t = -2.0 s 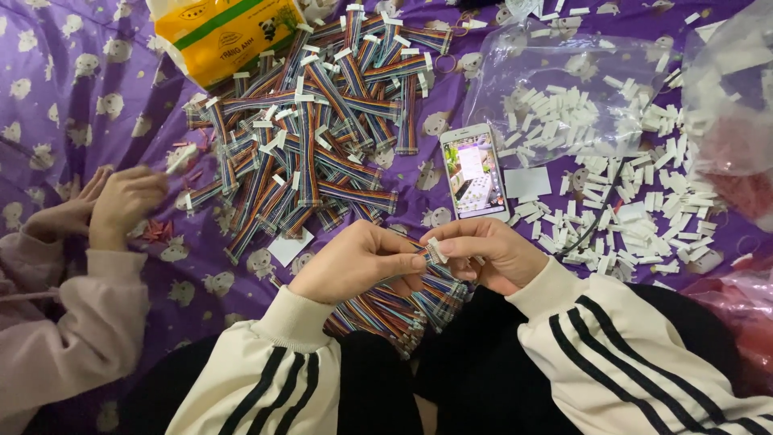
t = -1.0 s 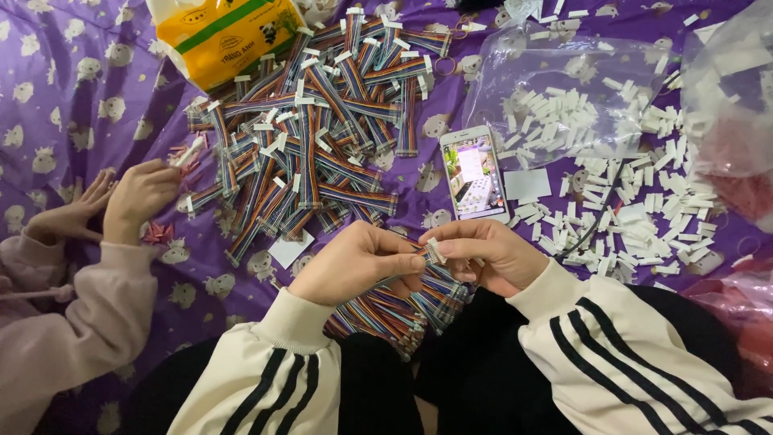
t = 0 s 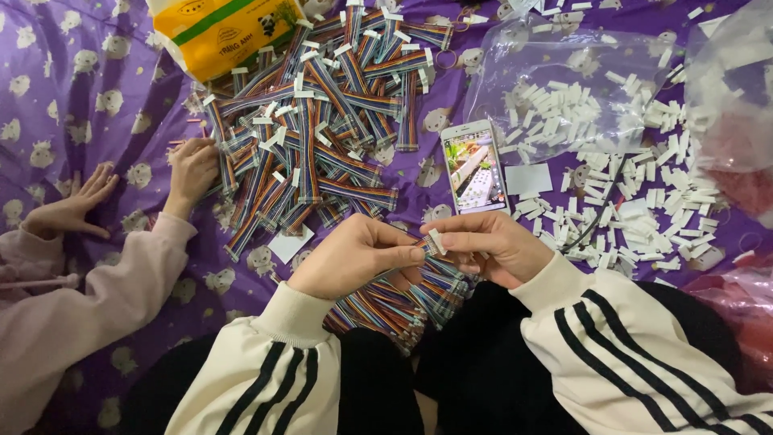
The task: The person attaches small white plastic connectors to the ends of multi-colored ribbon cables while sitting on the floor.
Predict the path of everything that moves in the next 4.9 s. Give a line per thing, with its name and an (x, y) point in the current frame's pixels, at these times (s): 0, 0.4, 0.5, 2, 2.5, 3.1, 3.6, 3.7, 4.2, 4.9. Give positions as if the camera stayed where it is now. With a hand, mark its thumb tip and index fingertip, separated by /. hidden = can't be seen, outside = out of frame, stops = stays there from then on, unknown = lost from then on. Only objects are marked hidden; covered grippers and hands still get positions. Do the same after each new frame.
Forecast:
rainbow ribbon cable: (389, 271) (386, 276) (387, 276) (384, 277) (386, 278) (391, 263) (392, 261) (391, 262) (394, 253) (394, 253)
right hand: (447, 244)/(429, 224) (446, 246)/(430, 227) (446, 248)/(430, 229) (441, 254)/(429, 240) (436, 256)/(427, 244) (435, 249)/(429, 234) (431, 253)/(430, 244) (431, 256)/(430, 247) (437, 238)/(434, 233) (434, 238)/(432, 230)

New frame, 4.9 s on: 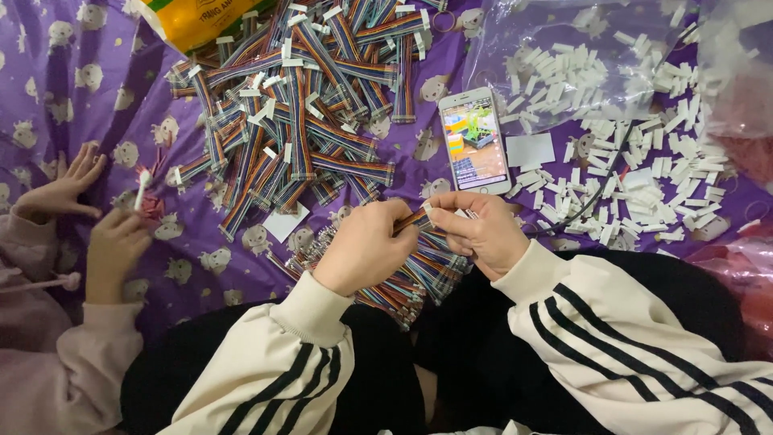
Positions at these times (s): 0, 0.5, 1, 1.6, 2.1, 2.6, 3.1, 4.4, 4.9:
rainbow ribbon cable: (389, 232) (391, 235) (391, 238) (391, 198) (309, 93) stops
small white plastic connector: (429, 211) (431, 208) (432, 212) (438, 190) (308, 38) stops
rainbow ribbon cable: hidden hidden hidden hidden hidden hidden (418, 228) (416, 135) (381, 172)
left hand: (407, 230)/(410, 241) (391, 217)/(403, 220) (398, 219)/(408, 226) (383, 215)/(393, 204) (368, 177)/(348, 125) (407, 202)/(402, 174) (401, 207)/(396, 186) (436, 204)/(443, 203) (383, 155)/(400, 157)
right hand: (431, 216)/(429, 207) (436, 212)/(430, 204) (437, 214)/(431, 208) (449, 186)/(446, 188) (472, 233)/(476, 241) (471, 233)/(480, 239) (455, 242)/(466, 242) (430, 218)/(432, 232) (423, 244)/(430, 253)

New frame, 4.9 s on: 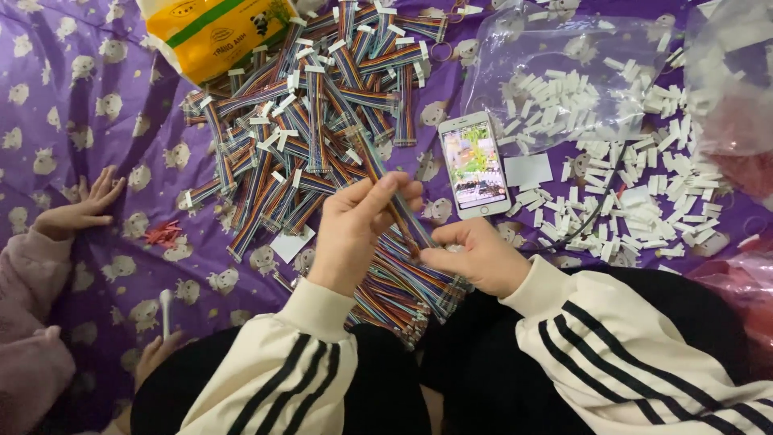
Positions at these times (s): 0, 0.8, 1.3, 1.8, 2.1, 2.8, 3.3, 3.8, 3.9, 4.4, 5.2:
rainbow ribbon cable: (386, 191) (411, 257) (421, 268) (422, 269) (428, 270) (424, 280) (425, 271) (420, 271) (418, 261) (396, 233) (396, 249)
small white plastic connector: hidden hidden hidden hidden hidden hidden hidden hidden hidden (454, 213) (442, 228)
left hand: (388, 175)/(404, 176) (435, 222)/(443, 225) (446, 236)/(451, 241) (451, 236)/(456, 246) (455, 238)/(460, 245) (451, 241)/(454, 251) (454, 238)/(460, 236) (454, 235)/(457, 239) (455, 230)/(458, 227) (435, 212)/(448, 217) (428, 221)/(437, 231)
right hand: (427, 259)/(434, 268) (458, 192)/(443, 217) (451, 192)/(465, 236) (444, 196)/(454, 231) (456, 200)/(461, 224) (446, 203)/(455, 227) (459, 189)/(470, 229) (448, 198)/(457, 228) (450, 194)/(451, 219) (457, 217)/(445, 189) (434, 235)/(431, 226)

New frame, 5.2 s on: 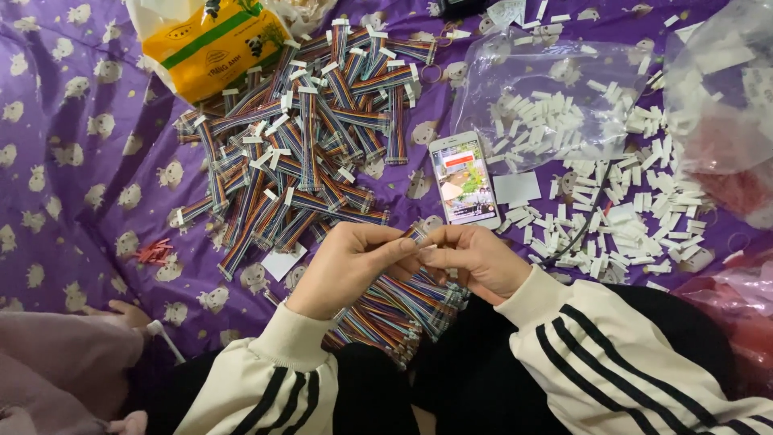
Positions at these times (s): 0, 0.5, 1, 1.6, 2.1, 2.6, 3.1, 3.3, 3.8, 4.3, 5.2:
rainbow ribbon cable: (380, 268) (383, 276) (383, 278) (384, 270) (380, 279) (379, 286) (378, 286) (377, 286) (378, 288) (378, 287) (379, 277)
left hand: (410, 242)/(420, 251) (419, 259)/(426, 264) (419, 261)/(424, 268) (421, 255)/(423, 258) (414, 264)/(418, 274) (416, 270)/(416, 282) (414, 269)/(415, 283) (413, 271)/(412, 283) (413, 273)/(413, 284) (414, 272)/(412, 282) (412, 267)/(416, 277)
right hand: (419, 253)/(416, 245) (426, 250)/(417, 250) (429, 255)/(415, 239) (429, 232)/(425, 241) (438, 250)/(424, 232) (441, 252)/(426, 234) (438, 254)/(424, 236) (436, 256)/(423, 237) (439, 255)/(425, 241) (434, 256)/(422, 241) (421, 260)/(417, 247)

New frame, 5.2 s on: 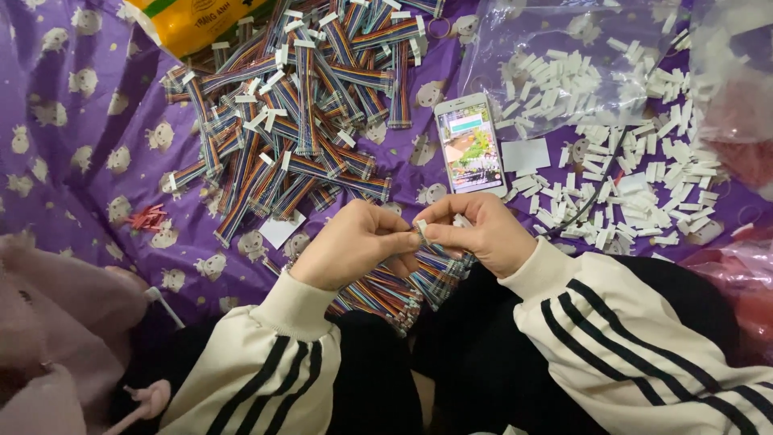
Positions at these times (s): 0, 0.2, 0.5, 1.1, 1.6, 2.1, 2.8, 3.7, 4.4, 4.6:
rainbow ribbon cable: (380, 251) (384, 245) (380, 248) (385, 240) (383, 243) (319, 156) (347, 135) stops
small white plastic connector: (423, 230) (427, 223) (420, 228) (425, 224) (421, 219) (354, 120) (331, 82) stops
rainbow ribbon cable: hidden hidden hidden hidden hidden hidden hidden (411, 204) (387, 161) (390, 161)
left hand: (415, 241)/(419, 252) (411, 236)/(420, 249) (409, 242)/(415, 253) (409, 241)/(409, 252) (406, 239)/(408, 249) (338, 175)/(323, 151) (379, 198)/(372, 159) (383, 210)/(384, 199) (413, 185)/(422, 188) (414, 188)/(418, 203)
right hand: (425, 234)/(421, 221) (430, 224)/(428, 214) (422, 236)/(420, 225) (426, 227)/(425, 218) (423, 226)/(419, 214) (441, 206)/(447, 207) (469, 236)/(473, 245) (449, 201)/(455, 213) (434, 168)/(418, 210) (432, 190)/(429, 238)

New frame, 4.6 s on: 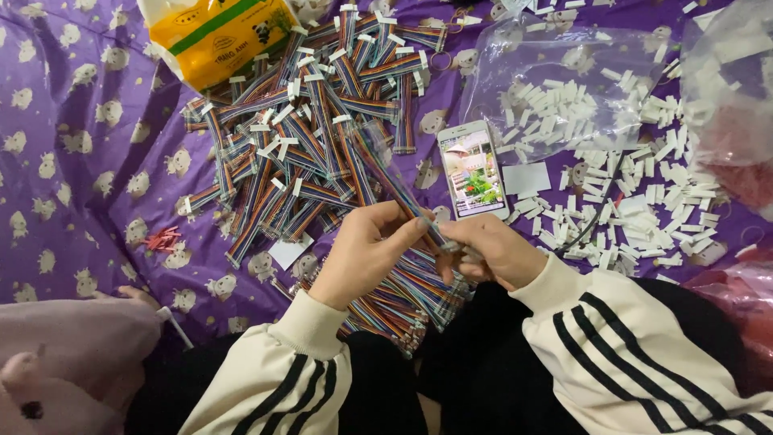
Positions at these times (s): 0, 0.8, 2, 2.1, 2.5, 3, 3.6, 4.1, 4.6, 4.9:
rainbow ribbon cable: (401, 193) (391, 199) (414, 276) (415, 275) (404, 278) (403, 278) (403, 282) (411, 279) stops
left hand: (424, 220)/(428, 233) (388, 182)/(404, 182) (445, 243)/(452, 250) (445, 245)/(451, 252) (436, 244)/(444, 247) (438, 246)/(445, 251) (441, 249)/(447, 252) stops
right hand: (441, 220)/(439, 266) (421, 260)/(446, 289) (448, 210)/(447, 233) (450, 207)/(454, 241) (437, 229)/(436, 226) (438, 234)/(435, 227) (434, 234)/(434, 236) (453, 212)/(449, 241) (451, 212)/(460, 251) (452, 215)/(460, 243)

